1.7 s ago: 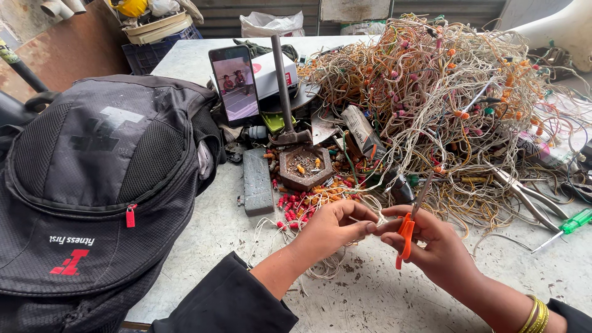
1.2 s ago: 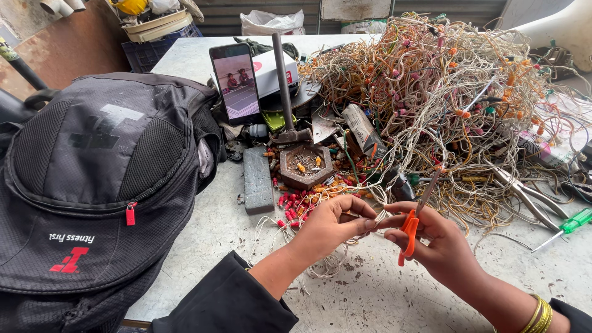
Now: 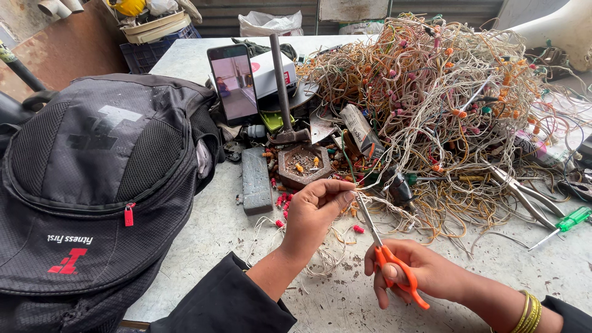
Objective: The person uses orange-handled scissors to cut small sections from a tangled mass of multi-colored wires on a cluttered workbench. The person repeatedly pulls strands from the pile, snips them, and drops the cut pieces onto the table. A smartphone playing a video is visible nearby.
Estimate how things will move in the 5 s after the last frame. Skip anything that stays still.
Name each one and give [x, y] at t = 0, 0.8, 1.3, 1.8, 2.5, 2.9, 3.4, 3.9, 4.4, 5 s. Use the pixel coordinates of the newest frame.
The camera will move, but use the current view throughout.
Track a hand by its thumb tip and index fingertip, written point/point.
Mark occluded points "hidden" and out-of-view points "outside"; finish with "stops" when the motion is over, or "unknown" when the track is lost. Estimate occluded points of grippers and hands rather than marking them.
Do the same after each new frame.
orange-handled scissors: [381, 249] [388, 243] [386, 243] [403, 226] [410, 208] [396, 220] [401, 216] [418, 207] [422, 205] [424, 206]
bunch of white wire strands: [364, 191] [376, 203] [380, 204] [358, 189] [379, 220] [376, 224] [372, 212] [359, 189] [383, 214] [382, 212]
left hand: [351, 195]/[353, 188] [366, 212]/[368, 204] [370, 214]/[372, 206] [343, 193]/[345, 187] [378, 234]/[378, 202] [374, 239]/[381, 205] [371, 213]/[368, 208] [329, 179]/[330, 176] [374, 230]/[384, 205] [371, 218]/[370, 211]
right hand: [386, 265]/[371, 271] [404, 251]/[369, 263] [399, 259]/[371, 264] [395, 247]/[387, 243] [397, 226]/[404, 209] [393, 235]/[392, 215] [387, 234]/[397, 212] [400, 219]/[403, 204] [403, 223]/[402, 205] [404, 225]/[403, 207]

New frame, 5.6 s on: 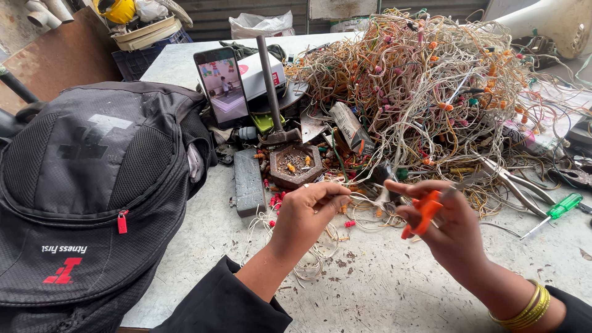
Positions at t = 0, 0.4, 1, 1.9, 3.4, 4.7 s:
orange-handled scissors: [435, 203] [372, 245] [379, 241] [380, 236] [395, 226] [396, 222]
bunch of white wire strands: [364, 198] [365, 193] [369, 204] [385, 184] [363, 174] [376, 178]
left hand: [346, 199]/[348, 192] [344, 196]/[349, 179] [352, 204]/[352, 198] [243, 124]/[239, 120] [341, 177]/[343, 166] [358, 205]/[374, 198]
right hand: [405, 214]/[410, 194] [367, 275]/[362, 259] [383, 261]/[369, 260] [371, 258]/[375, 255] [385, 247]/[382, 242] [387, 242]/[380, 234]

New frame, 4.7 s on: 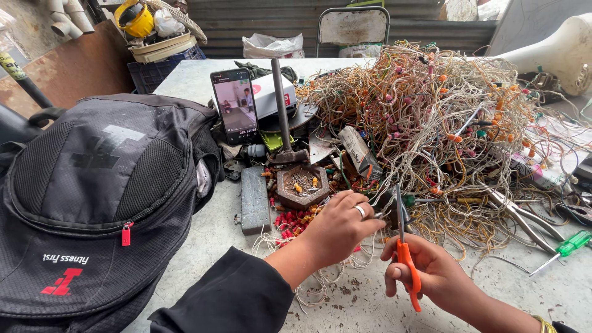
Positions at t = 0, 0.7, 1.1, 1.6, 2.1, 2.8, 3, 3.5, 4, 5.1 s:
orange-handled scissors: [403, 248] [440, 214] [400, 238] [389, 254] [391, 255] [398, 244] [393, 253] [377, 300] [379, 307] [386, 284]
bunch of white wire strands: [384, 202] [385, 206] [383, 192] [375, 187] [379, 191] [387, 189] [385, 185] [388, 183] [385, 172] [375, 192]
left hand: [366, 228]/[382, 222] [359, 212]/[368, 206] [361, 214]/[369, 210] [356, 196]/[357, 190] [363, 201]/[362, 197] [371, 212]/[368, 210] [356, 199]/[348, 206] [364, 199]/[360, 189] [352, 185]/[356, 181] [368, 216]/[352, 179]
right hand: [394, 268]/[386, 259] [432, 221]/[413, 222] [394, 245]/[381, 250] [389, 263]/[375, 271] [391, 259]/[378, 275] [390, 260]/[386, 263] [383, 273]/[384, 274] [368, 330]/[374, 298] outside/[375, 302] [375, 312]/[378, 286]

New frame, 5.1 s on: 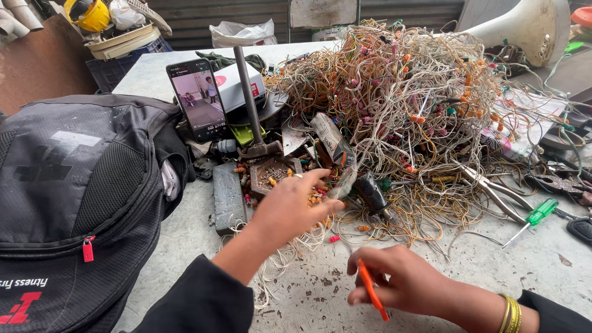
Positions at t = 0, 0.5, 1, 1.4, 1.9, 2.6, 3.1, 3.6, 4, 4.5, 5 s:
orange-handled scissors: [364, 272] [381, 219] [393, 207] [409, 199] [398, 221] [358, 282] [357, 266] [359, 262] [363, 262] [369, 239] [366, 242]
bunch of white wire strands: [346, 181] [348, 171] [376, 187] [383, 198] [383, 186] [364, 190] [341, 176] [329, 164] [325, 154] [335, 165] [337, 170]
left hand: [340, 206]/[324, 170] [343, 192]/[337, 174] [362, 240]/[361, 244] [371, 270]/[336, 260] [345, 224]/[335, 222] [359, 234]/[366, 215] [325, 198]/[332, 192] [304, 171]/[314, 171] [297, 165]/[308, 156] [311, 178]/[326, 171] [323, 182]/[331, 172]
right hand: [353, 302]/[356, 275] [371, 227]/[362, 233] [388, 209]/[375, 220] [407, 206]/[389, 206] [377, 247]/[377, 228] [353, 303]/[364, 273] [351, 285]/[363, 260] [354, 283]/[364, 259] [351, 289]/[361, 259] [351, 265]/[359, 245] [348, 271]/[359, 247]

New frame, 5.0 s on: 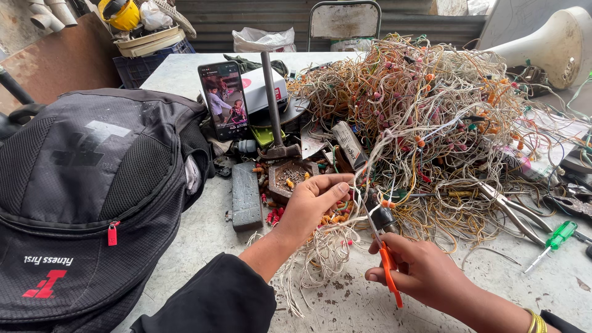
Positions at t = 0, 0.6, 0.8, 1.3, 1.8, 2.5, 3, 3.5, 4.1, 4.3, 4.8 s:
orange-handled scissors: [382, 249] [383, 249] [382, 249] [385, 243] [406, 217] [407, 208] [401, 223] [387, 239] [386, 256] [385, 252] [388, 251]
bunch of white wire strands: [359, 176] [362, 180] [362, 176] [360, 178] [374, 193] [381, 197] [378, 182] [382, 184] [379, 181] [381, 180] [385, 182]
left hand: [344, 186]/[352, 177] [346, 201]/[348, 199] [342, 202]/[346, 199] [348, 199]/[344, 198] [358, 227]/[348, 229] [365, 240]/[356, 239] [357, 206]/[346, 198] [358, 207]/[360, 198] [350, 199]/[350, 194] [355, 201]/[355, 194] [357, 205]/[357, 199]
right hand: [364, 275]/[375, 253] [364, 277]/[375, 252] [364, 278]/[374, 252] [374, 264]/[371, 256] [401, 219]/[384, 230] [396, 221]/[386, 219] [383, 250]/[385, 233] [372, 265]/[377, 240] [383, 288]/[374, 270] [383, 277]/[372, 268] [389, 281]/[374, 272]

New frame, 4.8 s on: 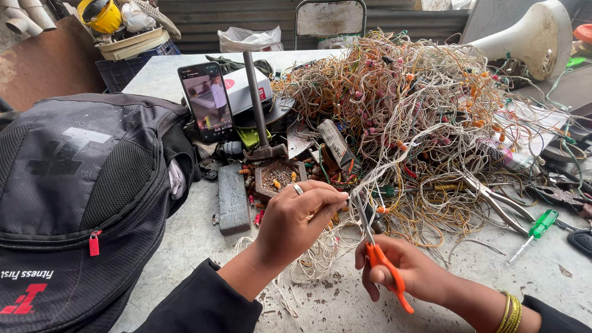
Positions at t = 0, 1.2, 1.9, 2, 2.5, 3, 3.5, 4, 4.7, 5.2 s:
orange-handled scissors: [374, 248] [364, 265] [370, 253] [370, 251] [384, 236] [399, 211] [379, 243] [373, 258] [373, 254] [371, 250]
bunch of white wire strands: [368, 179] [361, 182] [368, 193] [368, 193] [372, 181] [383, 194] [375, 194] [370, 198] [354, 180] [364, 188]
left hand: [340, 204]/[340, 198] [339, 200]/[335, 196] [352, 215]/[349, 212] [351, 214]/[348, 211] [315, 188]/[315, 180] [357, 221]/[372, 201] [345, 205]/[354, 200] [343, 209]/[352, 203] [326, 191]/[327, 182] [341, 205]/[341, 197]
right hand: [375, 278]/[361, 269] [361, 295]/[355, 284] [367, 281]/[361, 271] [365, 279]/[362, 271] [372, 251]/[367, 246] [405, 210]/[378, 227] [367, 272]/[365, 248] [360, 287]/[362, 266] [375, 284]/[364, 272] [379, 267]/[364, 274]

